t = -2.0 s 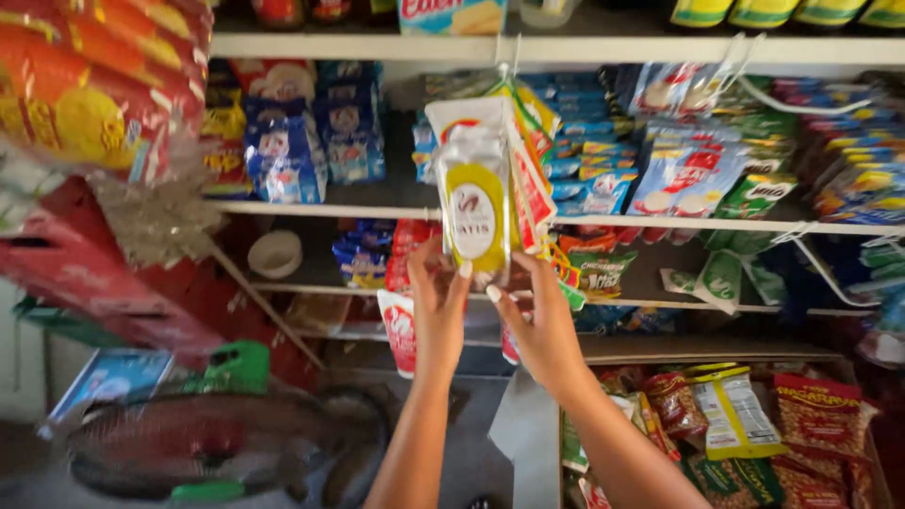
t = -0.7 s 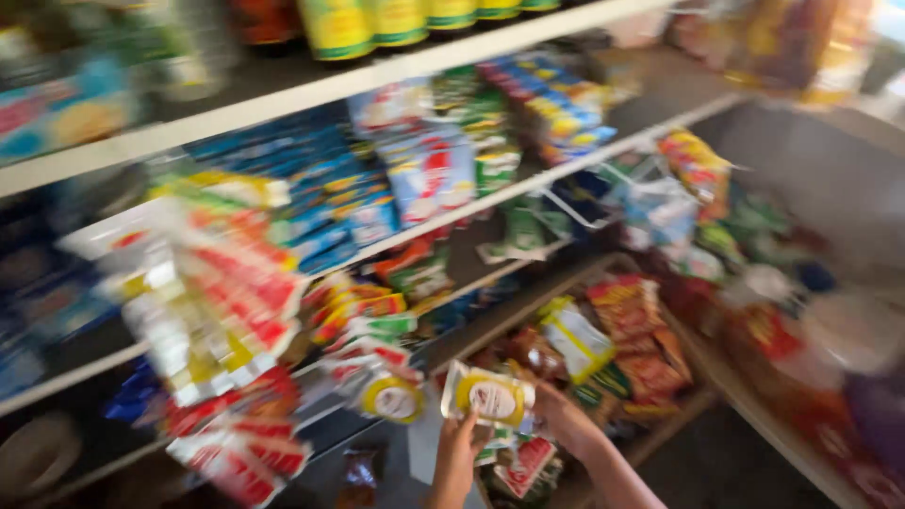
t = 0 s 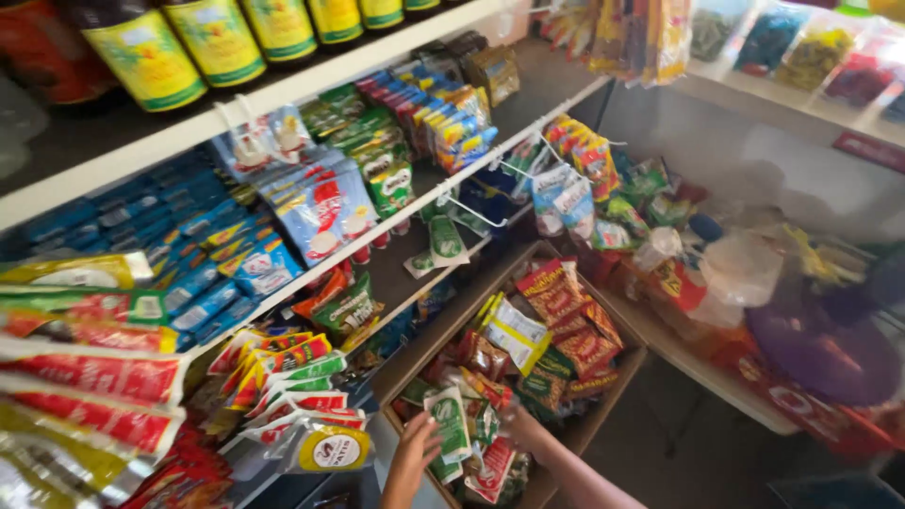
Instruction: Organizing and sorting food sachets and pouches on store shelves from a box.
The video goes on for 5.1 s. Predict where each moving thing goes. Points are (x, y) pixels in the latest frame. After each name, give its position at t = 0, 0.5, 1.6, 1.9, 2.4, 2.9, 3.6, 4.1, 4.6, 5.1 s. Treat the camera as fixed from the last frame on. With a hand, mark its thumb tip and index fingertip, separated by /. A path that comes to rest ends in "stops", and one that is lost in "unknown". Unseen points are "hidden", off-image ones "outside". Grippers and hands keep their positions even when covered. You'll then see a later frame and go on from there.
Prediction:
yellow patis pouch: hidden (98, 393) (85, 435) (127, 487) (434, 415) (471, 419) hidden hidden hidden hidden
yellow patis pouch: hidden outside outside outside outside outside outside outside outside (380, 431)
left hand: (428, 415)/(426, 407) (141, 488)/(163, 456) outside/(67, 482) outside (403, 436)/(402, 427) (442, 425)/(443, 419) outside (56, 507)/(41, 483) outside (366, 460)/(354, 441)
right hand: (497, 415)/(496, 406) (321, 426)/(301, 434) (186, 472)/(168, 415) (278, 455)/(245, 409) (474, 388)/(461, 384) (509, 415)/(509, 415) (284, 415)/(272, 412) outside/(114, 437) outside/(107, 477) (428, 405)/(422, 387)

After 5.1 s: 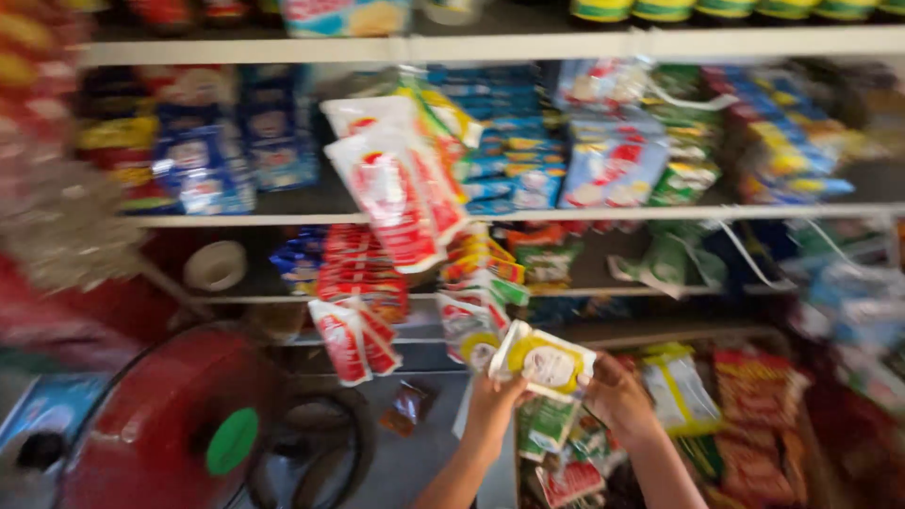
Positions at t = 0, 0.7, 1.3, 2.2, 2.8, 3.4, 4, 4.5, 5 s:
yellow patis pouch: (544, 363) (597, 398) hidden hidden hidden hidden hidden hidden hidden
red and white soy sauce pouch: (387, 198) (387, 198) (387, 198) (398, 232) (493, 310) (599, 461) (574, 386) hidden hidden
red and white soy sauce pouch: (431, 184) (431, 184) (431, 184) (431, 184) (431, 184) (431, 184) (431, 184) (390, 187) (388, 222)
left hand: (523, 375)/(518, 356) (571, 410)/(568, 405) (369, 241)/(359, 229) (394, 257)/(388, 228) (475, 335)/(463, 305) (565, 448)/(567, 434) (482, 284)/(490, 257) (366, 195)/(336, 174) (364, 210)/(346, 188)
right hand: (586, 376)/(587, 359) (658, 454)/(658, 447) (496, 316)/(490, 296) (427, 295)/(451, 251) (556, 320)/(541, 290) (632, 463)/(627, 453) (569, 333)/(567, 321) (432, 255)/(447, 220) (437, 277)/(459, 241)

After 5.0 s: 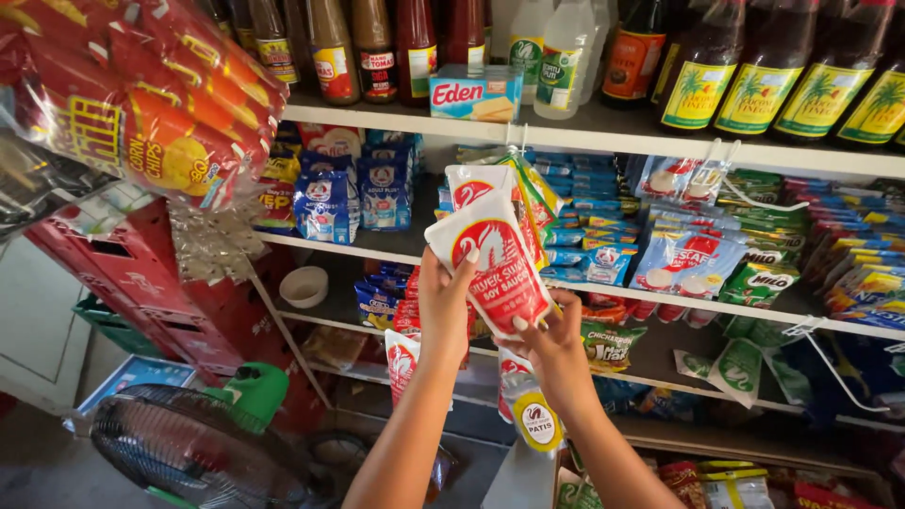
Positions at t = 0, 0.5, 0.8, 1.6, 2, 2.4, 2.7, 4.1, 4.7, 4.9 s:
red and white soy sauce pouch: (492, 266) (522, 288) (597, 449) outside stops
red and white soy sauce pouch: (478, 187) (478, 187) (478, 187) (478, 187) (478, 187) (486, 238) (505, 239) (616, 451) (624, 499) (603, 475)
left hand: (474, 253)/(461, 233) (504, 299)/(490, 268) (565, 446)/(560, 429) (613, 482)/(606, 453) (487, 300)/(478, 279) (474, 266)/(458, 249) (493, 259)/(489, 248) (591, 469)/(582, 470) (579, 493)/(574, 487) (585, 458)/(592, 454)
right hand: (520, 323)/(544, 296) (564, 346)/(581, 310) (630, 488)/(627, 456) outside (576, 385)/(570, 369) (499, 316)/(503, 293) (535, 294)/(515, 285) (638, 493)/(629, 478) outside (652, 505)/(643, 504)

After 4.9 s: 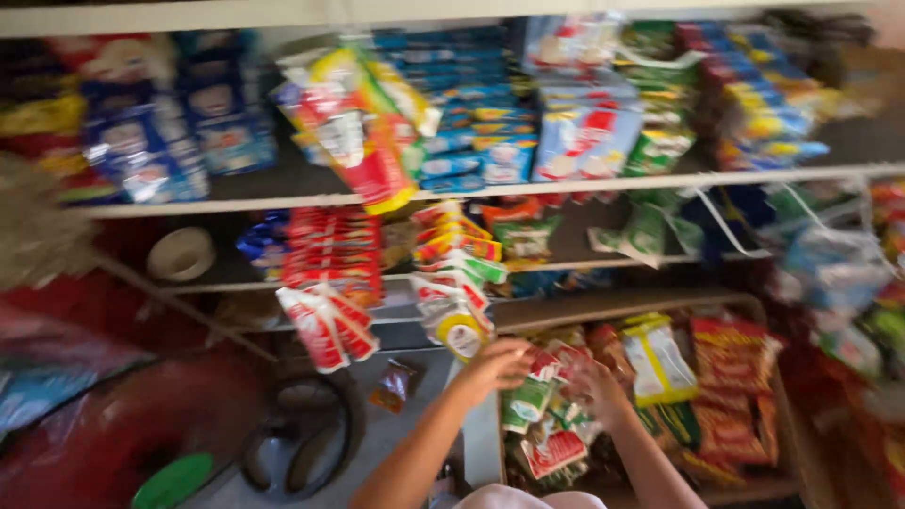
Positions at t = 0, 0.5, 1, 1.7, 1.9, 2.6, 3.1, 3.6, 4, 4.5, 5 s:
red and yellow Datu Puti pouch: (349, 131) (349, 131) (358, 133) (456, 226) (529, 317) (542, 390) (510, 394) stops
green tomato sauce pouch: (354, 124) (354, 124) (354, 124) (354, 124) (354, 124) (354, 124) (354, 124) (332, 112) (293, 161) (438, 247) (579, 388)
left hand: (516, 349)/(523, 342) (308, 182)/(291, 151) (328, 152)/(328, 130) (407, 234)/(405, 209) (491, 328)/(488, 315) (522, 379)/(505, 355) (358, 203)/(348, 182) (337, 164)/(324, 149) (262, 176)/(257, 160) (418, 262)/(411, 237) (557, 377)/(554, 370)
right hand: (582, 364)/(575, 363) (398, 210)/(406, 182) (408, 191)/(419, 170) (521, 250)/(516, 210) (580, 326)/(569, 298) (602, 403)/(608, 387) (456, 213)/(456, 186) (377, 152)/(388, 124) (377, 192)/(390, 147) (489, 268)/(483, 230) (612, 403)/(608, 388)

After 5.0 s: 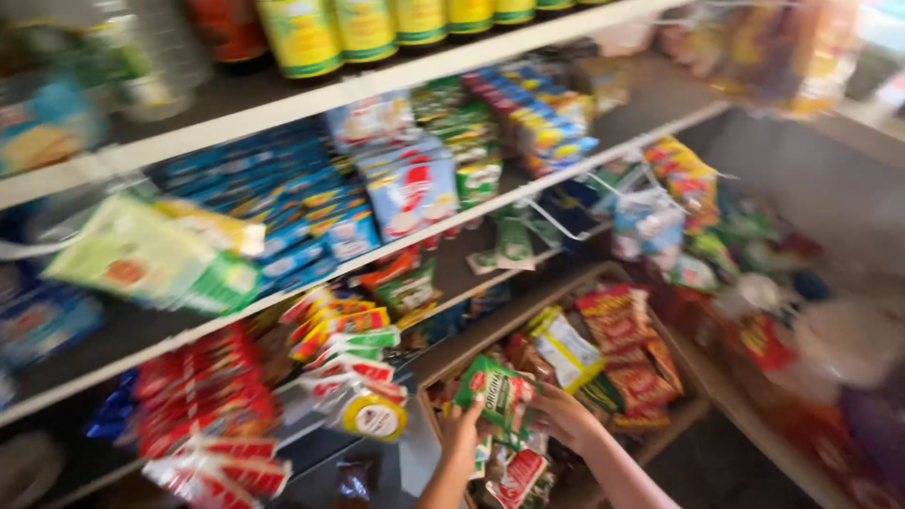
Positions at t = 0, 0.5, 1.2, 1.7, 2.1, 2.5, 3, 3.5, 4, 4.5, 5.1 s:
green tomato sauce pouch: (499, 397) (468, 405) stops
pale green sauce pouch: (156, 259) (156, 259) (156, 259) (133, 283) (48, 364) outside (467, 437) (458, 449) stops
yellow patis pouch: hidden hidden hidden hidden hidden hidden (157, 230) (157, 230) (157, 230) (198, 257) (166, 297)
left hand: (480, 397)/(477, 391) (445, 384)/(448, 367) (175, 333)/(136, 312) (172, 315)/(158, 293) (116, 366)/(88, 324) (117, 385)/(63, 342) (457, 435)/(459, 426) (420, 410)/(402, 400) (92, 313)/(30, 290) (102, 282)/(63, 277) outside
right hand: (531, 395)/(524, 384) (523, 371)/(516, 366) (270, 296)/(270, 255) (238, 317)/(261, 280) (224, 382)/(251, 312) (262, 358)/(266, 285) (515, 411)/(503, 396) (524, 378)/(524, 367) (288, 288)/(282, 261) (241, 293)/(239, 281) (179, 393)/(202, 331)

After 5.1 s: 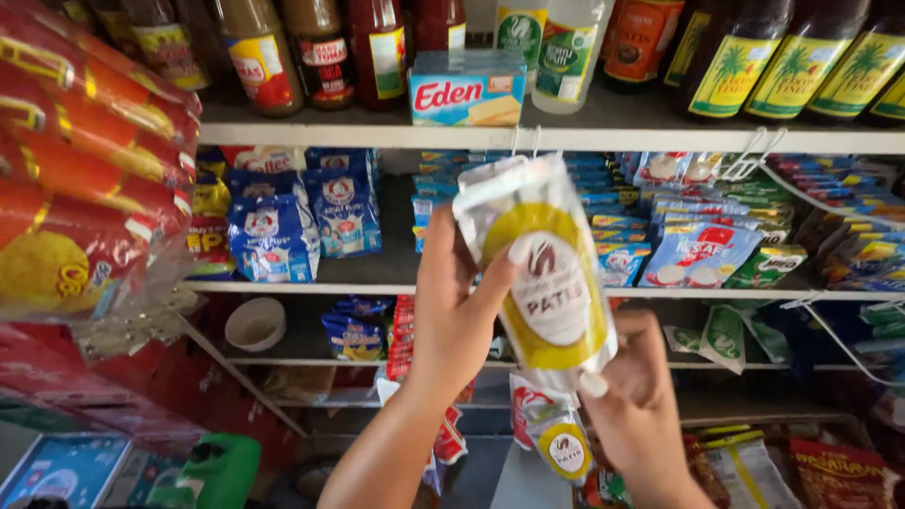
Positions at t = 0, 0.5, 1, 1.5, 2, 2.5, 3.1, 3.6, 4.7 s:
yellow patis pouch: (542, 279) (634, 427) outside hidden hidden hidden hidden hidden hidden
yellow patis pouch: (480, 229) (480, 229) (480, 229) (480, 229) (480, 229) (502, 262) (522, 290) (594, 432) hidden
left hand: (518, 253)/(494, 210) (610, 426)/(601, 407) outside (595, 450)/(599, 432) (462, 315)/(446, 280) (510, 316)/(492, 293) (538, 382)/(498, 329) (569, 445)/(568, 424) (529, 403)/(539, 383)
right hand: (576, 375)/(594, 329) (683, 470)/(675, 438) outside (666, 507)/(657, 501) (557, 336)/(552, 304) (536, 315)/(537, 295) (575, 394)/(582, 344) (636, 474)/(630, 444) (622, 475)/(608, 455)

